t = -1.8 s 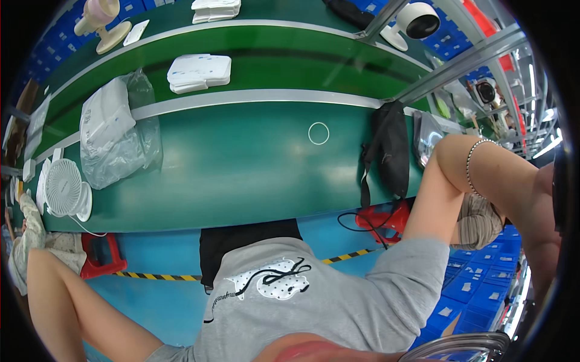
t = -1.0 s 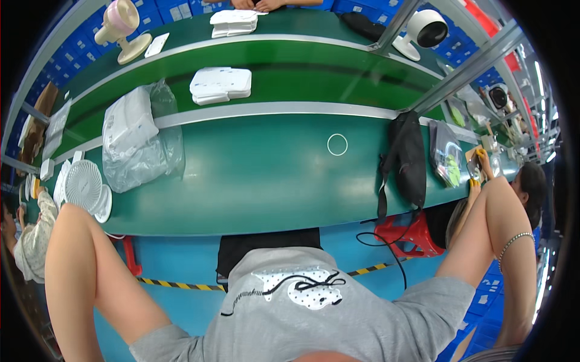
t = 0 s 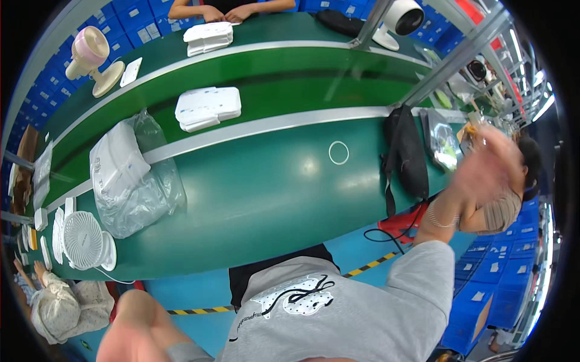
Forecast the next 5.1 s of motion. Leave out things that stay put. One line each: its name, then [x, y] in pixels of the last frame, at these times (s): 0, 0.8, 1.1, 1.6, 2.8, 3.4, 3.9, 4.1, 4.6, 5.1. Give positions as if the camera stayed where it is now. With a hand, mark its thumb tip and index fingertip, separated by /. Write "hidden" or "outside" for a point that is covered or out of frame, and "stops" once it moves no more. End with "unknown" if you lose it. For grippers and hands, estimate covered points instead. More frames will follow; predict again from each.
thick stack of white adhesive sheets: [208, 108] [208, 108] [217, 103] [219, 106] [235, 125] [257, 144] [261, 142] stops
left hand: outside [200, 118]/[186, 113] [192, 99]/[184, 105] [198, 107]/[197, 113] [225, 133]/[204, 115] [240, 154]/[222, 130] [245, 143]/[236, 144] [244, 145]/[235, 149] [240, 152]/[214, 131] [244, 168]/[213, 130]
right hand: [458, 165]/[473, 151] [295, 96]/[298, 85] [241, 91]/[254, 90] [243, 97]/[246, 101] [261, 130]/[264, 103] [280, 147]/[284, 122] [281, 134]/[288, 135] [280, 136]/[293, 137] [286, 149]/[281, 108] [290, 153]/[277, 115]

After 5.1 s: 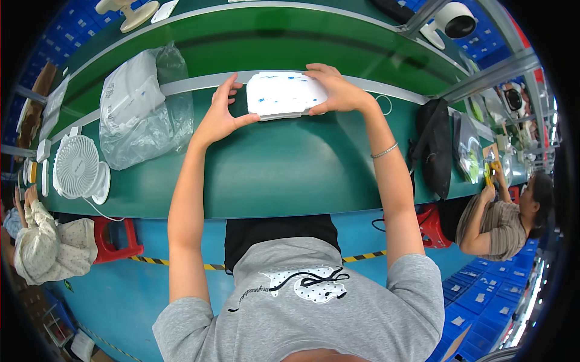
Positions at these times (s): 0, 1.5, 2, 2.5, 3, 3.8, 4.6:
thin stack of white adhesive sheets: hidden [298, 74] [341, 61] [312, 110] [290, 155] [283, 165] [284, 159]
left hand: [259, 118]/[234, 73] [271, 123]/[252, 74] [269, 115]/[234, 65] [267, 145]/[251, 96] [261, 180]/[238, 124] [256, 173]/[254, 145] [250, 164]/[250, 142]
right hand: [312, 113]/[305, 72] [321, 96]/[314, 66] [381, 90]/[309, 80] [357, 122]/[295, 130] [312, 176]/[315, 138] [312, 171]/[309, 152] [314, 171]/[309, 140]

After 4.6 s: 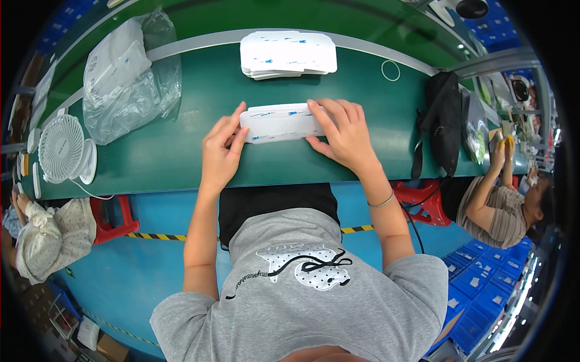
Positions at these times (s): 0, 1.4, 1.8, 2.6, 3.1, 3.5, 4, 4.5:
thin stack of white adhesive sheets: [282, 123] [293, 122] [293, 117] [292, 122] [291, 125] [292, 125] [297, 135] [292, 131]
clear plastic bag of white sheets: [130, 78] [130, 78] [132, 64] stops
small white desk fan: [65, 150] [65, 150] [65, 150] [75, 140] [76, 139] [72, 144] stops
left hand: [244, 129]/[244, 104] [159, 104]/[128, 93] [160, 82]/[132, 70] [85, 141]/[64, 158] [82, 146]/[59, 169] [218, 117]/[211, 97] [268, 124]/[267, 111] [263, 124]/[260, 107]
right hand: [314, 137]/[310, 103] [320, 142]/[314, 100] [319, 137]/[315, 97] [316, 142]/[310, 101] [315, 143]/[310, 102] [316, 146]/[314, 104] [315, 154]/[316, 109] [309, 156]/[307, 108]

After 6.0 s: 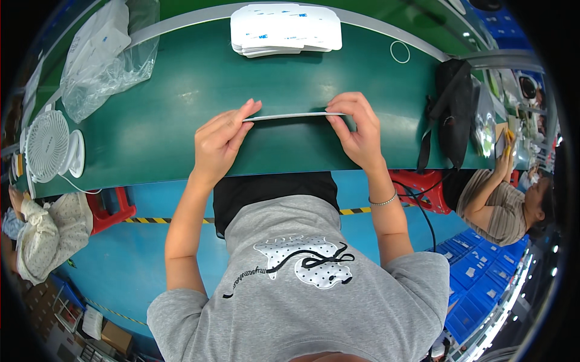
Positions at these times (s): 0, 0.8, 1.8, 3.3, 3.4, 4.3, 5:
thin stack of white adhesive sheets: [294, 116] [305, 106] [296, 110] [295, 126] [295, 126] [295, 131] [294, 134]
left hand: [249, 119]/[256, 99] [259, 132]/[248, 74] [268, 135]/[267, 73] [268, 102]/[269, 98] [268, 102]/[269, 99] [272, 106]/[273, 103] [265, 117]/[273, 110]
right hand: [326, 115]/[329, 109] [331, 93]/[327, 87] [320, 127]/[321, 79] [313, 125]/[312, 94] [312, 121]/[310, 95] [301, 107]/[304, 106] [301, 112]/[300, 109]

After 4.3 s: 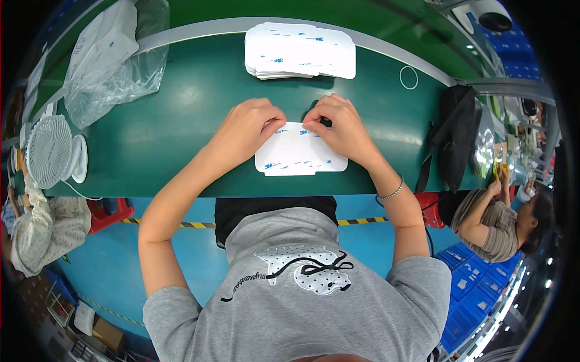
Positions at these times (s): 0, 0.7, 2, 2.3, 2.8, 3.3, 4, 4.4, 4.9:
left hand: [279, 123]/[280, 120] [271, 133]/[280, 127] [272, 130]/[277, 124] [269, 128]/[267, 121] [264, 139]/[271, 132] [264, 145]/[270, 138] [274, 141]/[274, 131] [274, 122]/[276, 115] [274, 127]/[275, 122]
right hand: [307, 126]/[310, 125] [307, 131]/[306, 128] [317, 137]/[307, 127] [314, 131]/[308, 125] [310, 140]/[307, 133] [323, 148]/[327, 137] [329, 148]/[334, 138] [311, 124]/[312, 109] [301, 138]/[302, 124]

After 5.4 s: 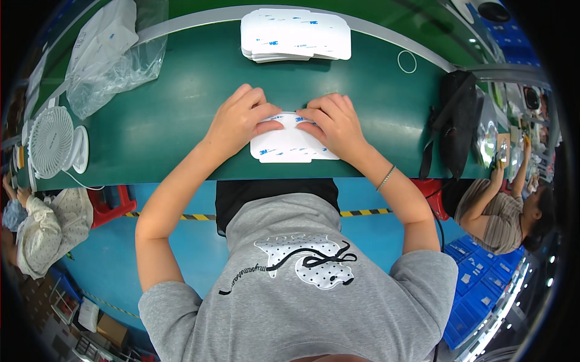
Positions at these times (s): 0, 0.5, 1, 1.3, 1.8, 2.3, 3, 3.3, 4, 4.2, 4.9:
thin stack of white adhesive sheets: [294, 138] [295, 141] [293, 140] [293, 142] [295, 137] [299, 105] [300, 120] [290, 128] [288, 133] [286, 135] [284, 138]
left hand: [277, 127]/[274, 112] [279, 131]/[274, 117] [277, 128]/[272, 112] [277, 131]/[267, 118] [273, 123]/[271, 100] [281, 115]/[273, 99] [282, 114]/[281, 99] [279, 115]/[277, 104] [277, 114]/[275, 107] [276, 114]/[275, 108] [284, 111]/[280, 108]
right hand: [300, 127]/[302, 114] [301, 130]/[303, 119] [301, 129]/[303, 116] [301, 130]/[302, 120] [303, 117]/[303, 111] [328, 113]/[330, 106] [325, 113]/[329, 99] [320, 109]/[319, 102] [315, 117]/[317, 105] [316, 117]/[316, 106] [315, 116]/[315, 112]

